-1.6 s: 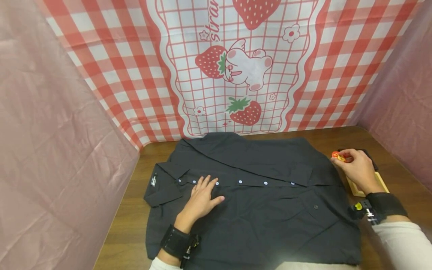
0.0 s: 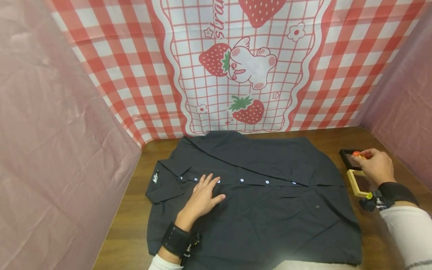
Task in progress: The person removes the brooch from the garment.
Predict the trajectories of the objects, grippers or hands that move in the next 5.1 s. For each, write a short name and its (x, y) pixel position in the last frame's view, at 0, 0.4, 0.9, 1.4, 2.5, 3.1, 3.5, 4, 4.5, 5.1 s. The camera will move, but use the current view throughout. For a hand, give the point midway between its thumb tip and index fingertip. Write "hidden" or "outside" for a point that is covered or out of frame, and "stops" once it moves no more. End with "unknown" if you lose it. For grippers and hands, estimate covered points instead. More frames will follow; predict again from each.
right hand: (360, 155) (362, 155) (357, 158) (357, 161) (364, 157) (367, 156) (361, 151) (358, 147) (357, 148) (348, 147)

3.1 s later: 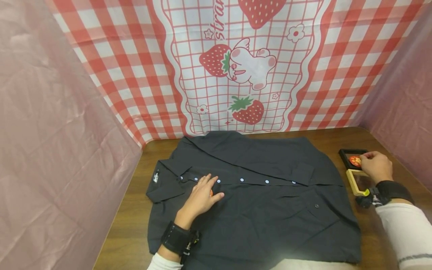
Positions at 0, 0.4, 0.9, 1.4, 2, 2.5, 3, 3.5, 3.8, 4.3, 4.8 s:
right hand: (366, 156) (360, 151) (357, 147) (356, 148) (347, 147) (336, 149) (326, 150) (316, 153) (311, 155) (301, 158) (290, 162)

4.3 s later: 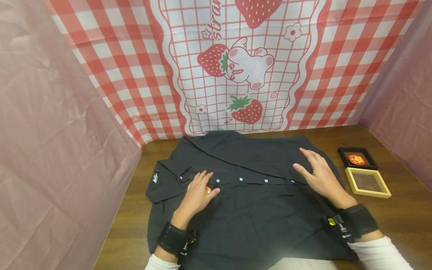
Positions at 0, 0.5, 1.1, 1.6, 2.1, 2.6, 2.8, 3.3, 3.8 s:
right hand: (300, 157) (289, 161) (278, 166) (274, 169) (266, 175) (256, 181) (254, 181) (251, 183) (240, 185)

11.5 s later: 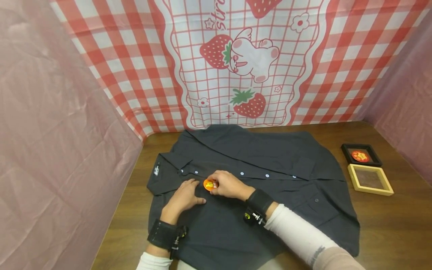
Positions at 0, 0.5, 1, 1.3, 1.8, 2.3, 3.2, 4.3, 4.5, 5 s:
round orange badge: (210, 184) (211, 184) (210, 184) (212, 183) (214, 183) (214, 183) (215, 181) stops
left hand: (206, 191) (209, 189) (210, 186) (212, 183) (215, 181) (216, 181) (216, 179) stops
right hand: (212, 186) (213, 185) (213, 185) (215, 184) (217, 184) (218, 184) (221, 181) stops

